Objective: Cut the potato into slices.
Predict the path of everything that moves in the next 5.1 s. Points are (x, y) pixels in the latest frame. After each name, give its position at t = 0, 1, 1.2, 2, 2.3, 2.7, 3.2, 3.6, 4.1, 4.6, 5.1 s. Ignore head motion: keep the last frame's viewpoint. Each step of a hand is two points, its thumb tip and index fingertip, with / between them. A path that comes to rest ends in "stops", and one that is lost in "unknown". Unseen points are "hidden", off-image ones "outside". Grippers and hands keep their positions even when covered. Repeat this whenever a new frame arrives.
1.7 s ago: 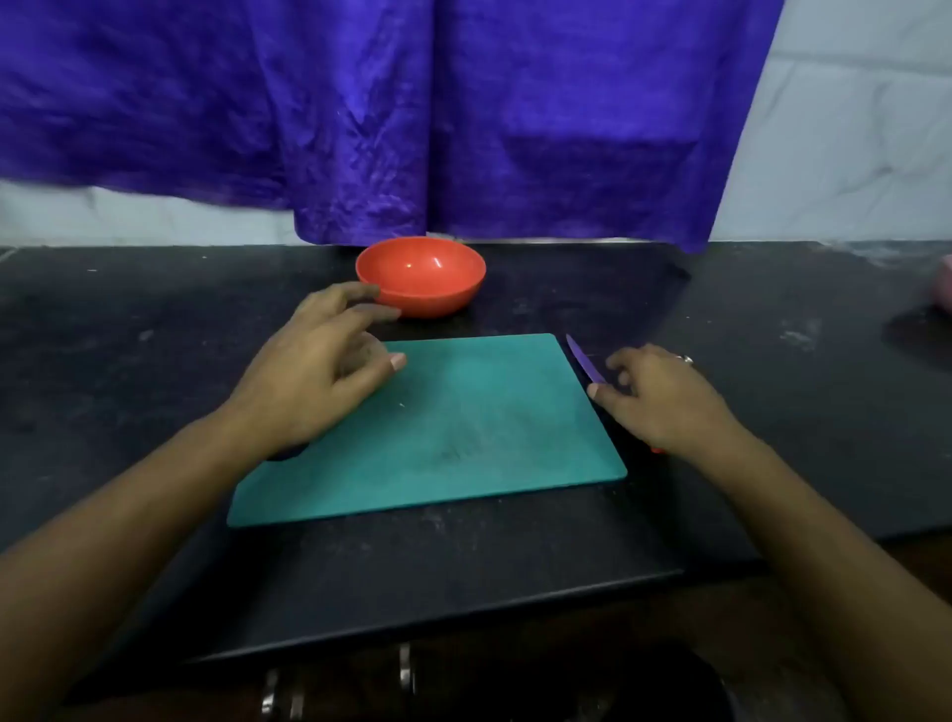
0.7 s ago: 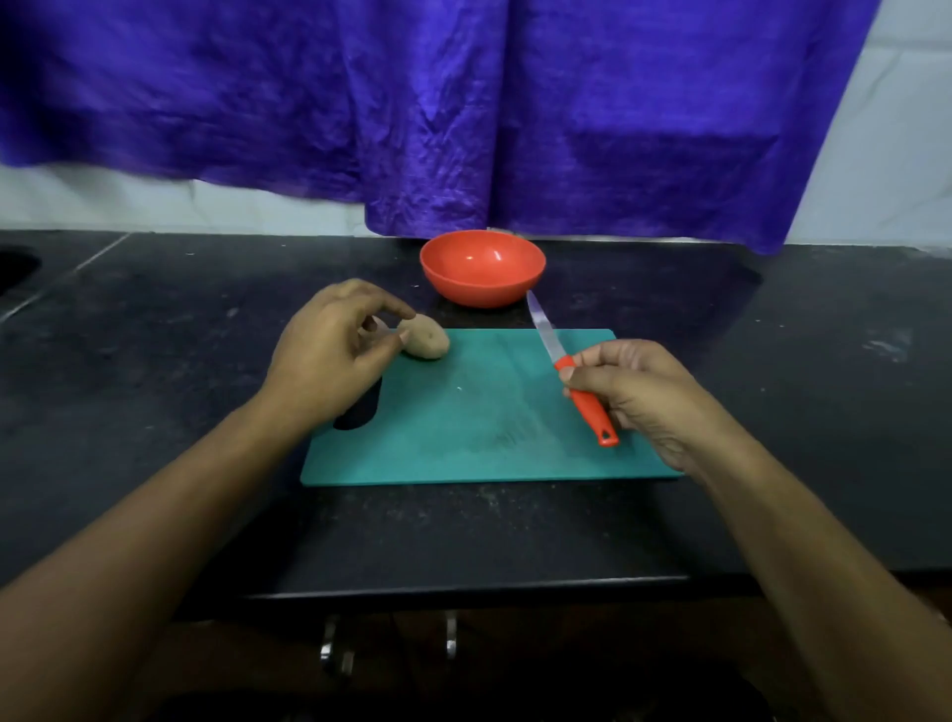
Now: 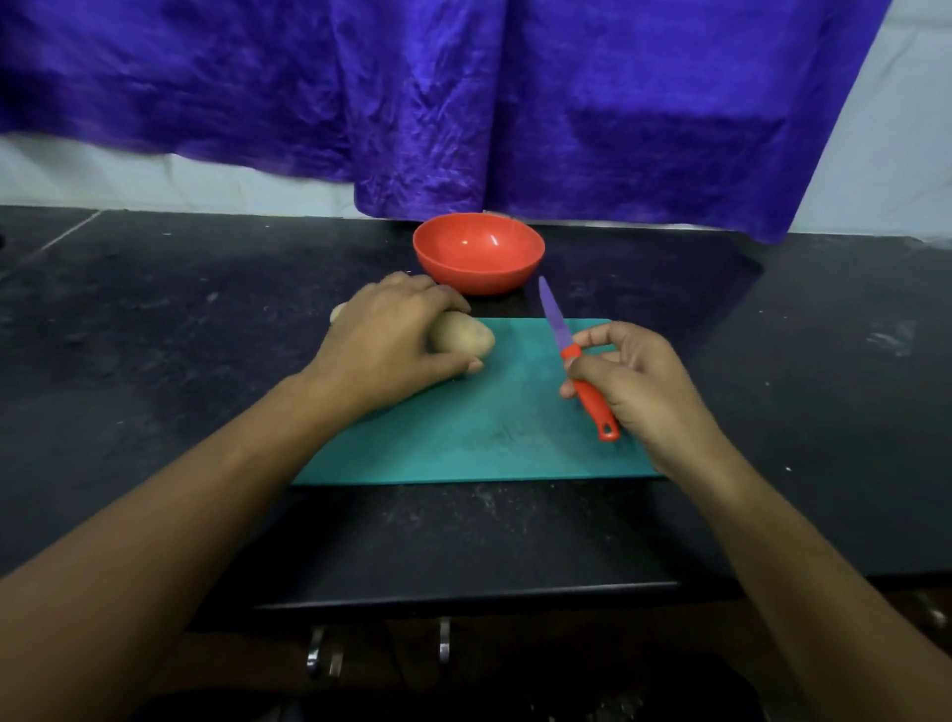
knife with orange handle: (573, 354) (556, 379) (557, 384) (551, 386) (548, 388) (544, 386) (537, 380) (541, 388) (556, 395) (537, 381) (534, 378)
light brown potato: (461, 336) (489, 360) stops
left hand: (475, 364)/(463, 310) (513, 384)/(489, 345) (514, 385)/(485, 347) (499, 385)/(482, 349) (500, 385)/(484, 351) (499, 386)/(486, 349) (501, 387)/(488, 349) (503, 388)/(494, 345) (500, 385)/(484, 345) stops
right hand: (570, 360)/(568, 347) (558, 388)/(541, 340) (560, 391)/(543, 344) (558, 401)/(548, 363) (558, 406)/(548, 367) (558, 412)/(547, 370) (545, 401)/(536, 360) (551, 406)/(537, 364) (558, 403)/(548, 372) (546, 388)/(533, 352) (541, 384)/(528, 348)

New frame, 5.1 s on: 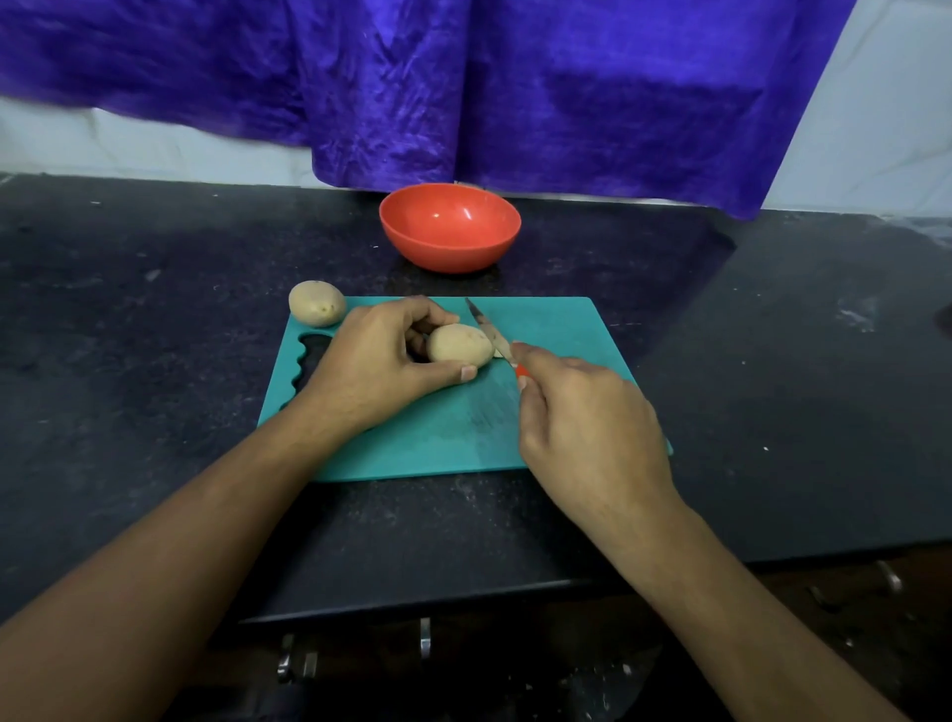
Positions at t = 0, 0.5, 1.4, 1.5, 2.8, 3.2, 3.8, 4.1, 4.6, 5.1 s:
knife with orange handle: (515, 363) (517, 366) (495, 366) (493, 366) (511, 365) (503, 368) (491, 363) (499, 377) (513, 361) (503, 363)
right hand: (523, 370)/(508, 331) (525, 371)/(506, 334) (509, 386)/(493, 349) (510, 398)/(492, 353) (521, 374)/(498, 327) (512, 379)/(490, 334) (505, 389)/(489, 348) (513, 412)/(500, 360) (520, 369)/(505, 331) (516, 368)/(493, 326)

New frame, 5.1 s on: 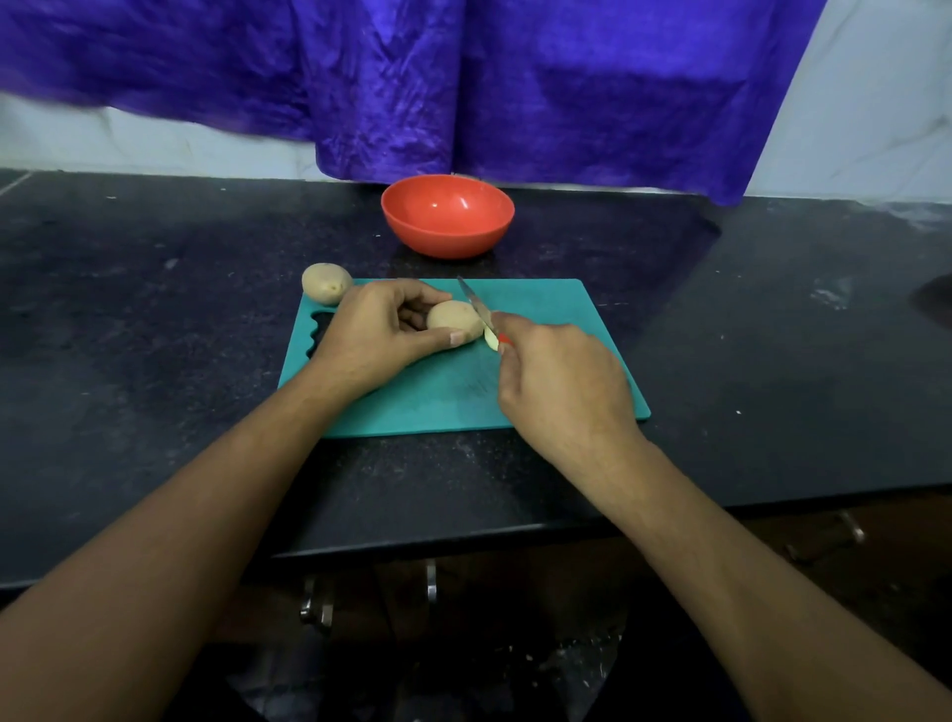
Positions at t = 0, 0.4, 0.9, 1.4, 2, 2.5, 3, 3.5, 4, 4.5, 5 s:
knife with orange handle: (498, 335) (496, 348) (488, 352) (524, 321) (497, 323) (489, 326) (475, 321) (481, 344) (480, 354) (526, 333) (490, 331)
right hand: (510, 339)/(488, 302) (502, 353)/(482, 314) (502, 367)/(487, 332) (530, 327)/(512, 292) (507, 324)/(490, 304) (502, 328)/(480, 299) (494, 340)/(479, 300) (492, 350)/(477, 317) (496, 377)/(479, 326) (535, 334)/(518, 319) (499, 334)/(485, 314)

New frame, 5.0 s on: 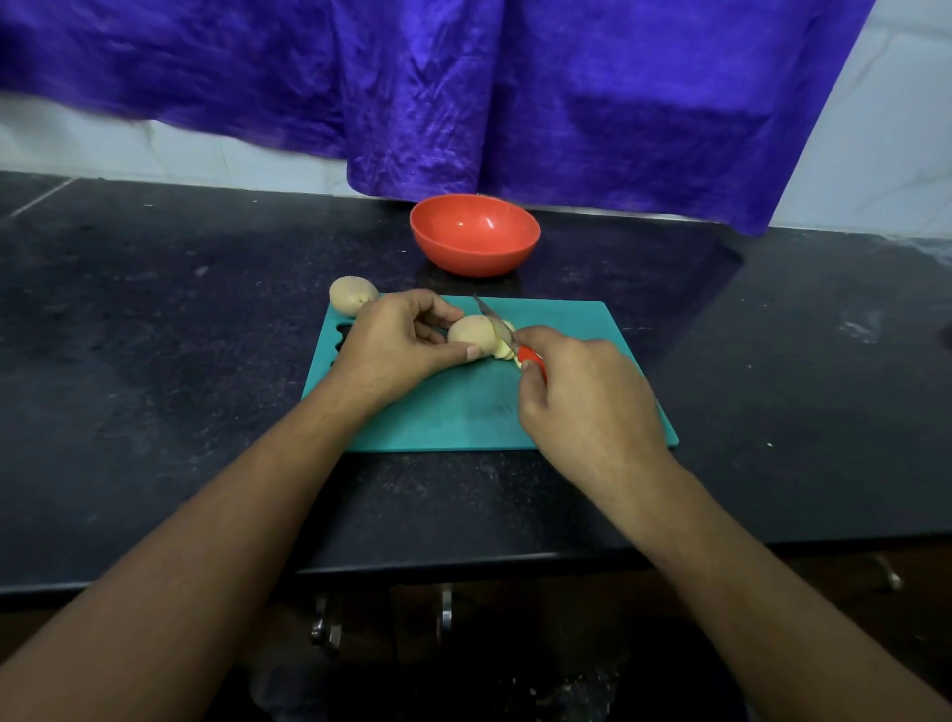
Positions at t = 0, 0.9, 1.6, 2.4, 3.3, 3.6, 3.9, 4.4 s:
knife with orange handle: (519, 350) (505, 346) (493, 339) (535, 347) (493, 341) (489, 337) (489, 343) (493, 357)
right hand: (529, 354)/(514, 333) (518, 355)/(506, 326) (513, 365)/(499, 340) (541, 357)/(528, 329) (507, 352)/(495, 322) (507, 369)/(491, 332) (506, 374)/(492, 341) (512, 387)/(495, 342)

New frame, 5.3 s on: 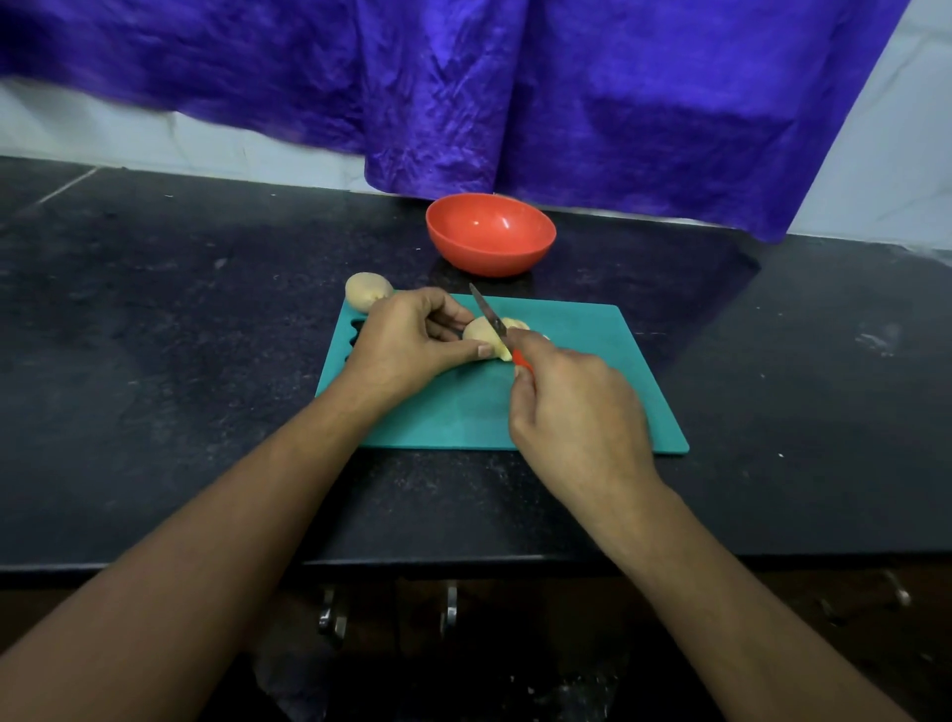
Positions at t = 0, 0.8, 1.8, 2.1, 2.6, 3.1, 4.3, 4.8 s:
knife with orange handle: (513, 350) (498, 341) (553, 379) (558, 363) (524, 361) (512, 348) stops
left hand: (491, 354)/(471, 327) (492, 349)/(479, 327) (492, 343)/(482, 318) (495, 352)/(477, 320) (490, 357)/(474, 312) (500, 347)/(468, 288) (495, 346)/(494, 328) (495, 348)/(492, 330)
right hand: (520, 363)/(506, 321) (514, 376)/(497, 327) (563, 387)/(543, 343) (565, 372)/(551, 327) (527, 370)/(514, 331) (522, 361)/(508, 324) (531, 365)/(517, 311) (531, 374)/(517, 319)

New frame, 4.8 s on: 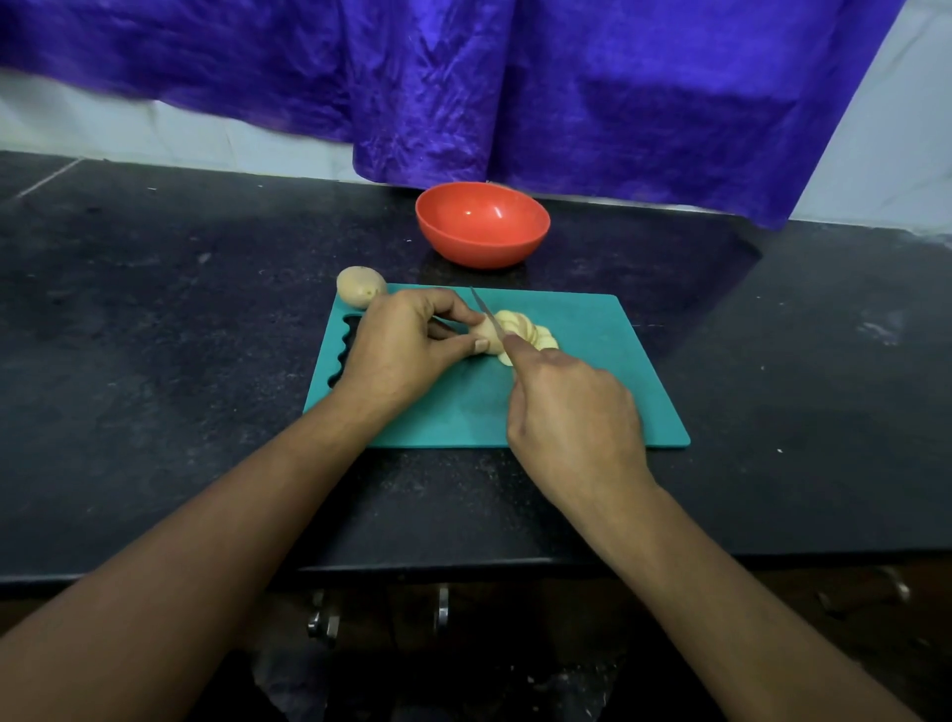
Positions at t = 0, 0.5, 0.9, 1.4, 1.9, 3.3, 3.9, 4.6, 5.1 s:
knife with orange handle: (504, 338) (498, 351) (524, 379) (550, 363) (537, 361) (498, 368) (500, 384) (494, 375) (511, 377)
light brown potato: (485, 333) (483, 334) (477, 331) (484, 323) (474, 323) (461, 352) stops
left hand: (485, 343)/(482, 325) (483, 342)/(481, 325) (491, 344)/(481, 310) (475, 329)/(472, 319) (483, 331)/(467, 302) (468, 357)/(456, 340) stops
right hand: (521, 371)/(507, 314) (516, 376)/(498, 333) (535, 386)/(515, 355) (559, 371)/(541, 340) (547, 372)/(528, 334) (503, 379)/(490, 329) (512, 407)/(496, 349) (503, 382)/(486, 329) (519, 385)/(496, 335)

